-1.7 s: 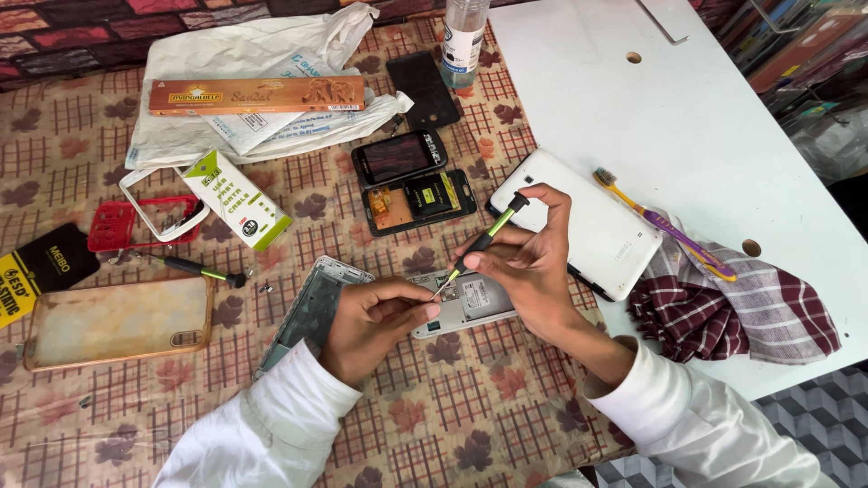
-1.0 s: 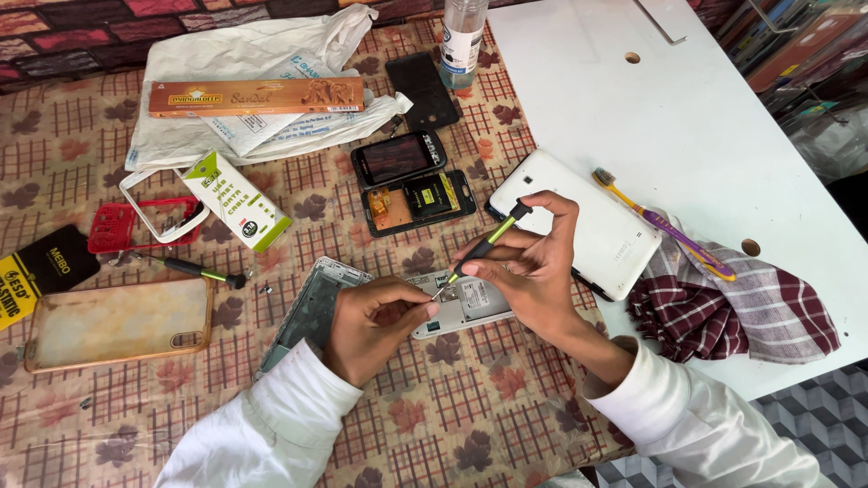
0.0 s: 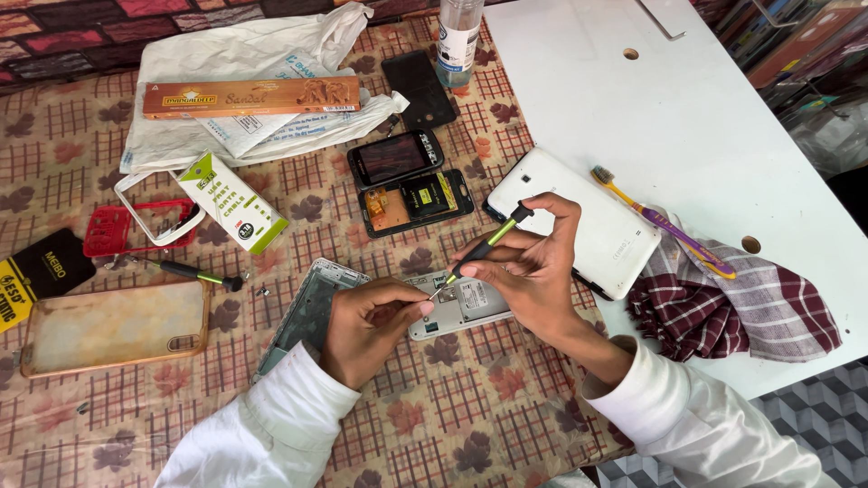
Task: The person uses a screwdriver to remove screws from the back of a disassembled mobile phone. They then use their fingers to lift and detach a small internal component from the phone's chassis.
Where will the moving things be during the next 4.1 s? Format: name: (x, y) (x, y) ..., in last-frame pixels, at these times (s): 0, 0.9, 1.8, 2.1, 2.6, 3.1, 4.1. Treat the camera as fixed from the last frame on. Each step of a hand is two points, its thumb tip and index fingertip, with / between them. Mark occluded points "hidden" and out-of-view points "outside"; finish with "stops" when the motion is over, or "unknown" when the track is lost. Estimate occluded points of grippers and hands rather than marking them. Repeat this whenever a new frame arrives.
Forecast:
right hand: (471, 261)/(521, 209) (474, 268)/(533, 223) (474, 272)/(529, 227) (473, 273)/(527, 228) (472, 279)/(526, 234) (475, 274)/(529, 232) (472, 281)/(528, 233)

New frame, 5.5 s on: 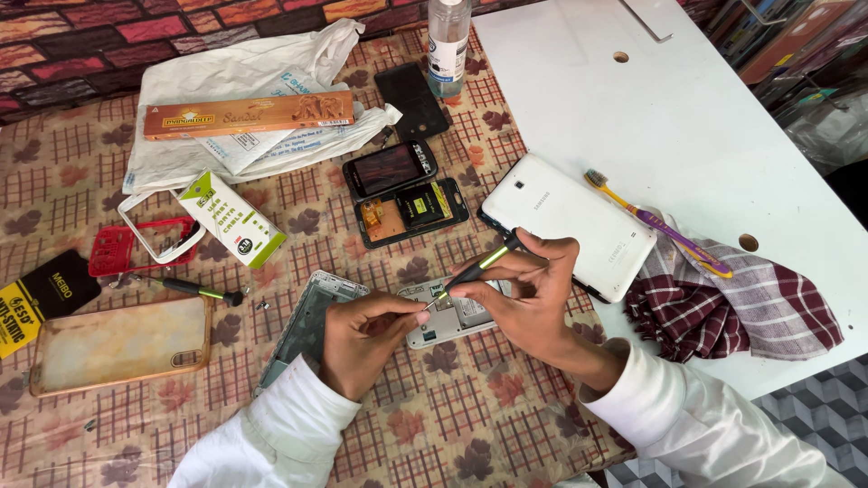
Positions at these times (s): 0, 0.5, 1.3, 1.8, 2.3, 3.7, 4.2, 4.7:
black and green precision screwdriver: (476, 268) (476, 268) (483, 266) (486, 288) (476, 299) (457, 312) stops
right hand: (463, 285)/(516, 240) (464, 286)/(517, 243) (472, 288)/(514, 230) (478, 312)/(498, 262) (470, 323)/(487, 280) (452, 331)/(454, 297) (442, 334)/(458, 279) (461, 332)/(466, 296)

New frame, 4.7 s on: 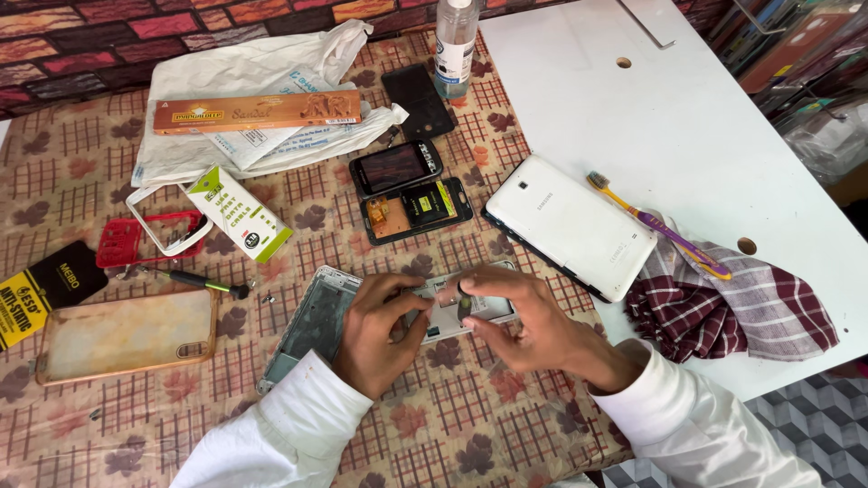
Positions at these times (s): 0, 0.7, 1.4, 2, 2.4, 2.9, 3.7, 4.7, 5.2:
left hand: (422, 315)/(427, 304) (423, 315)/(426, 302) (422, 316)/(427, 303) (421, 316)/(426, 301) (421, 316)/(426, 302) (421, 316)/(424, 304) (422, 318)/(426, 307) (446, 348)/(439, 292) (445, 349)/(439, 297)
right hand: (465, 326)/(472, 290) (456, 335)/(454, 296) (461, 330)/(480, 290) (456, 330)/(481, 275) (455, 330)/(483, 284) (459, 329)/(472, 293) (465, 334)/(489, 288) (453, 325)/(475, 282) (465, 318)/(485, 277)

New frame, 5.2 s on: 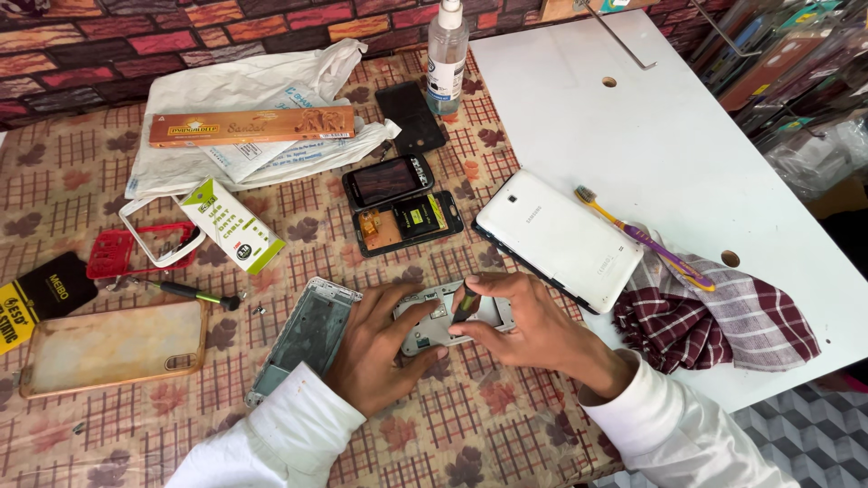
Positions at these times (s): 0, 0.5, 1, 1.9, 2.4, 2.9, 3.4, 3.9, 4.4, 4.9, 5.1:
black and green precision screwdriver: (467, 304) (459, 314) (455, 320) (464, 324) (479, 326) (465, 328) (480, 321) (486, 307) (489, 299) stops
left hand: (440, 357)/(435, 306) (436, 359)/(432, 312) (438, 361)/(439, 314) (440, 361)/(437, 312) (446, 359)/(445, 308) (443, 356)/(437, 312) (445, 359)/(441, 310) (447, 356)/(441, 310) (444, 349)/(440, 326) (447, 355)/(438, 336) (447, 353)/(438, 335)
right hand: (460, 327)/(480, 286) (461, 340)/(468, 302) (458, 339)/(461, 300) (462, 346)/(465, 308) (460, 350)/(481, 308) (459, 357)/(473, 323) (460, 344)/(494, 303) (466, 333)/(504, 286) (472, 317)/(531, 266) stops

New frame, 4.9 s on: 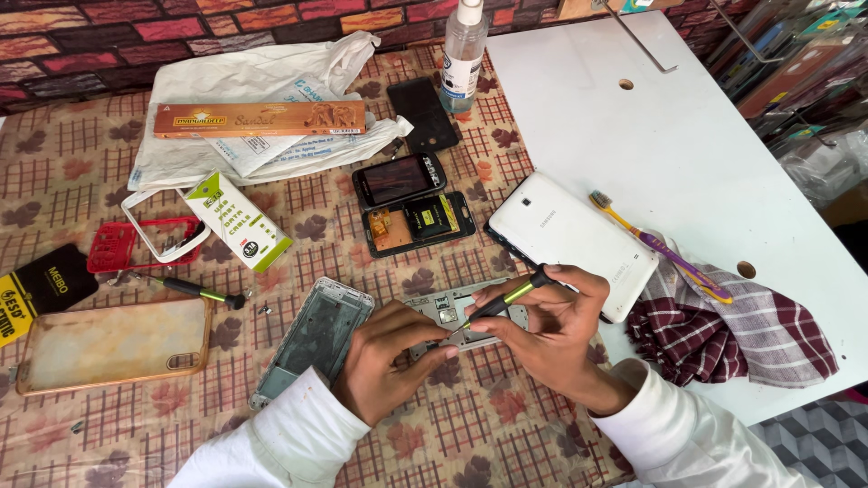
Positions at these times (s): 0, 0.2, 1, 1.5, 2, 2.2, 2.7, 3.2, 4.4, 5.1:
right hand: (482, 320)/(545, 270) (480, 325)/(545, 274) (480, 325)/(543, 277) (481, 329)/(549, 280) (473, 334)/(542, 290) (470, 334)/(539, 288) (475, 333)/(543, 284) (474, 332)/(542, 284) (474, 338)/(542, 289) (480, 328)/(542, 282)

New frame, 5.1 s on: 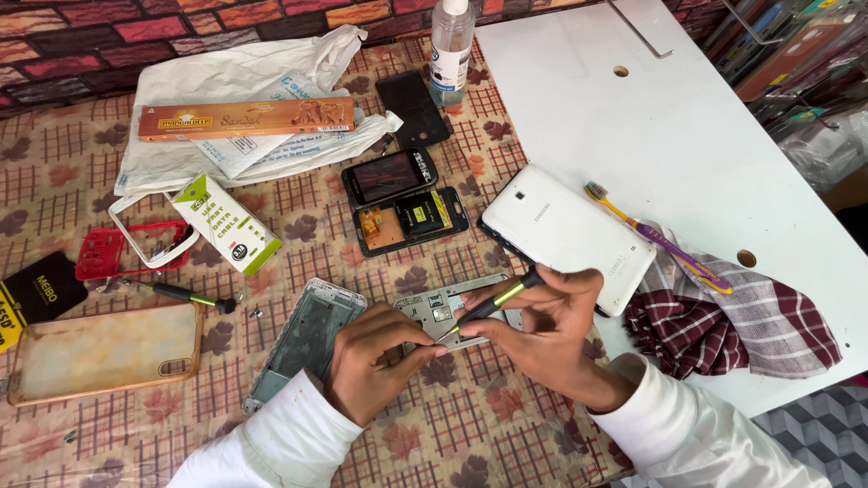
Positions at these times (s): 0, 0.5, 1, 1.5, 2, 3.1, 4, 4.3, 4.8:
black and green precision screwdriver: (491, 304) (490, 305) (489, 306) (489, 305) (487, 291) (480, 313) (467, 328) stops
left hand: (441, 356)/(429, 343) (440, 353)/(427, 342) (440, 352)/(427, 344) (446, 359)/(429, 343) (454, 380)/(433, 296) (445, 362)/(427, 298) (446, 360)/(427, 290) (445, 363)/(421, 281) (450, 362)/(422, 282)
right hand: (475, 324)/(537, 276) (472, 325)/(537, 279) (472, 329)/(535, 278) (471, 324)/(536, 276) (475, 318)/(512, 261) (469, 344)/(486, 289) (469, 352)/(474, 317) (469, 359)/(480, 324) (464, 347)/(477, 315)

